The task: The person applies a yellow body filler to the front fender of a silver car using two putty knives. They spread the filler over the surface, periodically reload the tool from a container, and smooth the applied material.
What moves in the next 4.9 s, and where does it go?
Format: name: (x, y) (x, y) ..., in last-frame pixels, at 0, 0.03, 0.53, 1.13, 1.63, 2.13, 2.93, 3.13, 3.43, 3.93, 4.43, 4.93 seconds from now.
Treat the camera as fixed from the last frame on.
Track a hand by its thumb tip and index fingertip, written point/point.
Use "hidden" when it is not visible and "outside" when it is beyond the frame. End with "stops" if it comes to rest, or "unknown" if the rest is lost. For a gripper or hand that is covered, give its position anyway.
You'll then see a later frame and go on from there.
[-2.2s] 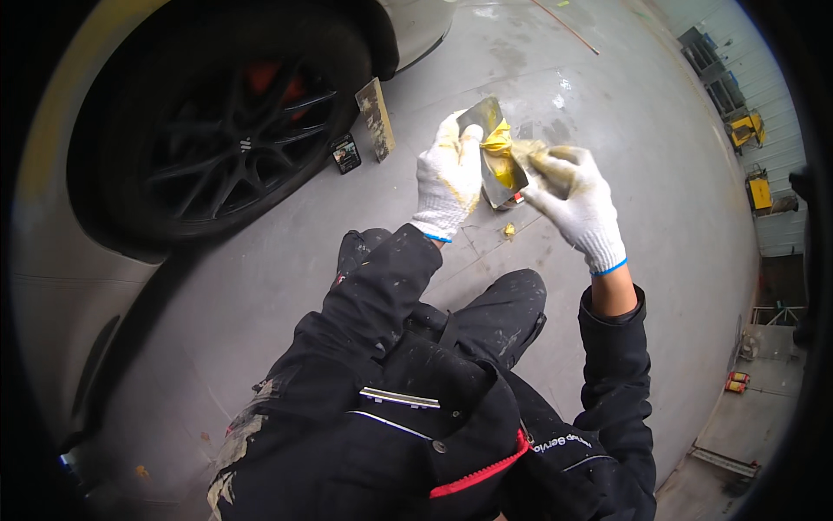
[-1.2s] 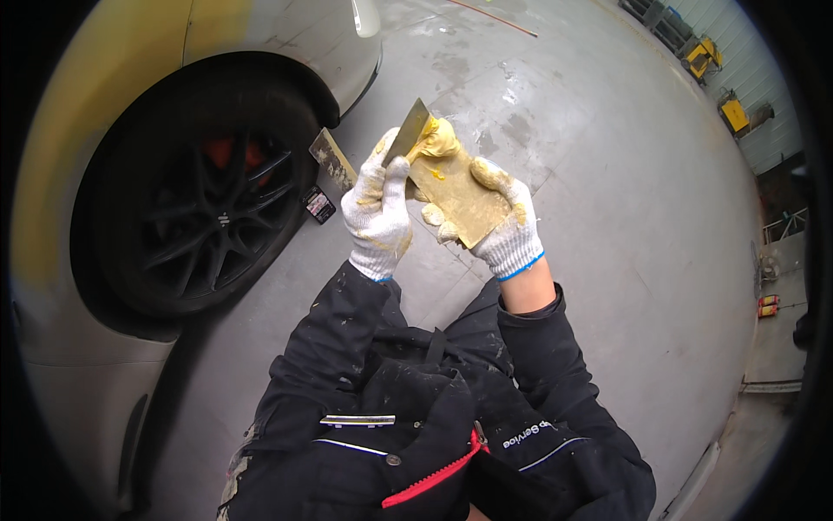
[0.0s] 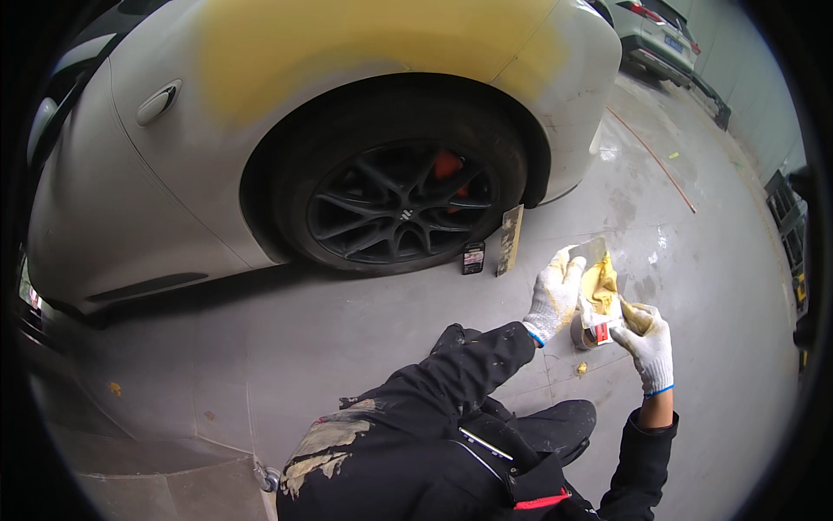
metal putty knife: (594, 281) (592, 278) (584, 271) (592, 219) (569, 261) (570, 267) (565, 271) (552, 260) (560, 264) (554, 250) (568, 269) (560, 258)
yellowish plastic spreader: (630, 314) (630, 308) (604, 304) (608, 300) (622, 289) (606, 298) (625, 258) (597, 294) (596, 291) (601, 294) (630, 278) (587, 302)
left hand: (580, 261)/(576, 249) (576, 259)/(572, 248) (581, 253)/(579, 240) (580, 235)/(581, 209) (552, 238)/(557, 234) (562, 244)/(559, 238) (546, 252)/(555, 243) (535, 232)/(542, 226) (551, 241)/(549, 226) (532, 226)/(540, 222) (548, 253)/(554, 241) (552, 242)/(553, 230)
right hand: (620, 324)/(629, 299) (622, 324)/(634, 300) (603, 325)/(612, 300) (642, 295)/(601, 271) (610, 310)/(628, 283) (595, 319)/(602, 292) (620, 295)/(626, 265) (585, 313)/(601, 285) (585, 310)/(597, 286) (598, 310)/(605, 292) (637, 289)/(621, 268) (583, 318)/(591, 298)

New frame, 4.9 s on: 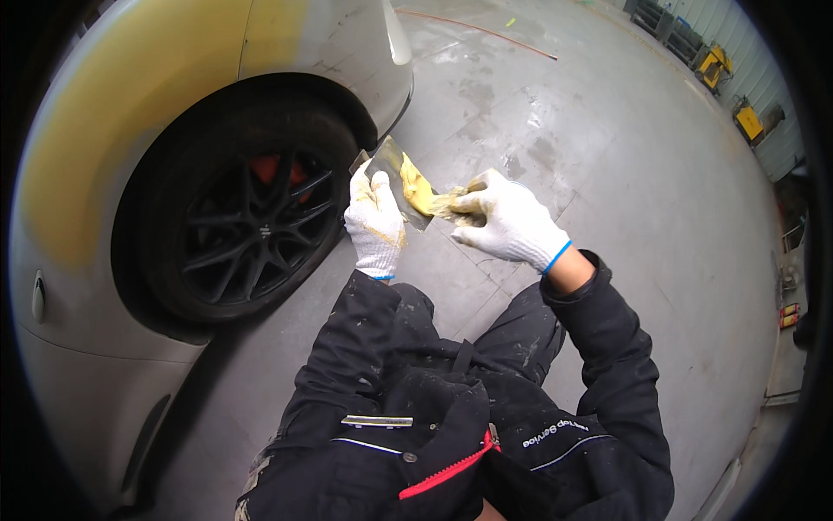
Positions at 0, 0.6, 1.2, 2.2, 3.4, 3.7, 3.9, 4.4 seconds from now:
metal putty knife: (402, 182) (379, 163) (408, 188) (377, 165) (403, 189) (375, 172) (370, 147) (392, 196)
yellowish plastic spreader: (456, 207) (473, 178) (438, 185) (484, 193) (456, 202) (465, 176) (459, 204) (455, 198)
left hand: (382, 174)/(379, 162) (340, 163)/(346, 157) (373, 179)/(381, 168) (341, 167)/(344, 159) (378, 173)/(373, 162) (336, 172)/(342, 161) (334, 163)/(336, 148) (356, 184)/(364, 170)
right hand: (461, 225)/(459, 200) (484, 195)/(477, 181) (458, 229)/(445, 189) (502, 187)/(477, 180) (455, 225)/(449, 193) (477, 200)/(476, 174) (491, 178)/(440, 178) (455, 225)/(455, 186)

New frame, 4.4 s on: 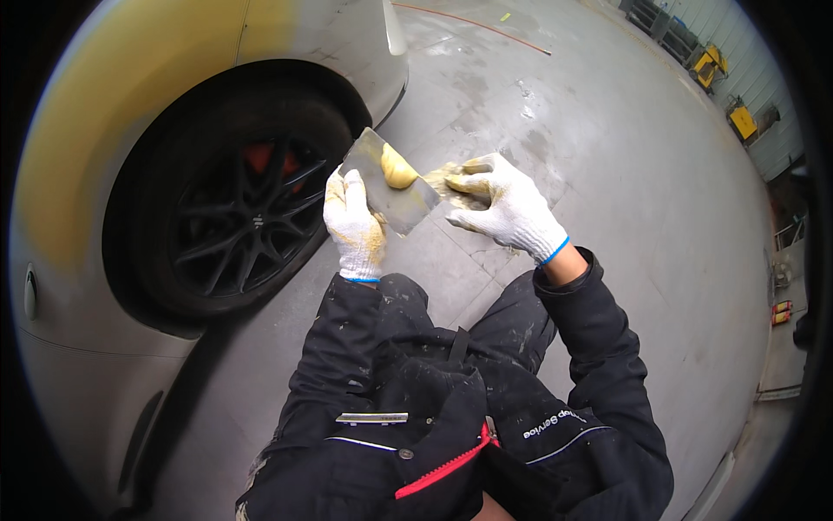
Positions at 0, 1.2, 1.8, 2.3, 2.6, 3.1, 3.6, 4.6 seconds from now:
metal putty knife: (389, 182) (402, 139) (392, 159) (415, 165) (364, 135) (363, 223) (323, 274) (287, 317)
yellowish plastic spreader: (453, 185) (459, 187) (438, 181) (441, 164) (460, 186) (403, 208) (360, 262) (280, 269)
left hand: (353, 171)/(361, 157) (382, 162)/(373, 134) (368, 151)/(360, 136) (378, 156)/(383, 145) (325, 147)/(326, 135) (322, 230)/(324, 212) (289, 297)/(270, 290) (262, 356)/(245, 337)
right hand: (453, 211)/(452, 173) (497, 153)/(438, 151) (456, 203)/(451, 173) (460, 193)/(448, 164) (495, 164)/(444, 166) (427, 246)/(402, 204) (399, 274)/(361, 243) (337, 275)/(286, 255)

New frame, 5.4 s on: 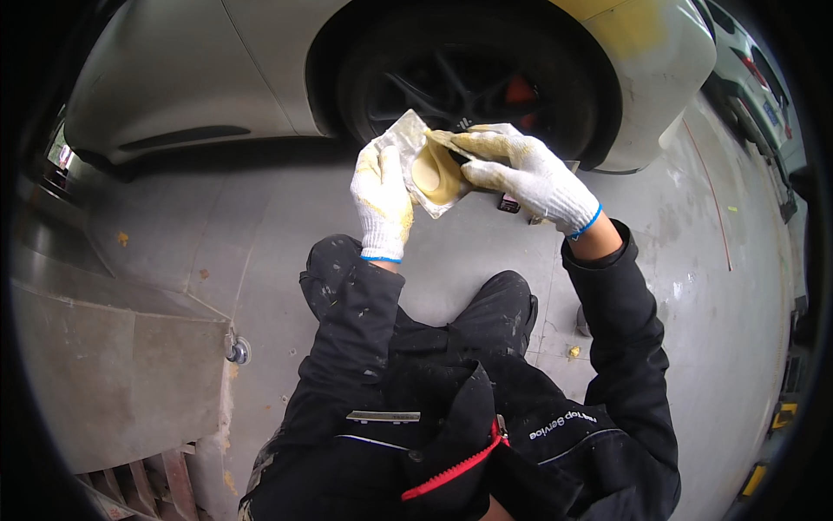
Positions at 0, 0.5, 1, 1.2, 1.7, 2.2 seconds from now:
metal putty knife: (424, 163) (394, 120) (389, 168) (400, 156) (410, 156) (422, 146)
yellowish plastic spreader: (456, 147) (467, 178) (478, 160) (459, 178) (468, 165) (485, 179)
left hand: (386, 147)/(388, 139) (370, 143)/(358, 121) (352, 159)/(357, 145) (374, 152)/(368, 137) (370, 143)/(375, 129) (411, 174)/(400, 143)
right hand: (467, 167)/(463, 139) (495, 151)/(444, 153) (477, 187)/(484, 157) (467, 206)/(463, 174) (470, 197)/(467, 158) (521, 152)/(476, 146)

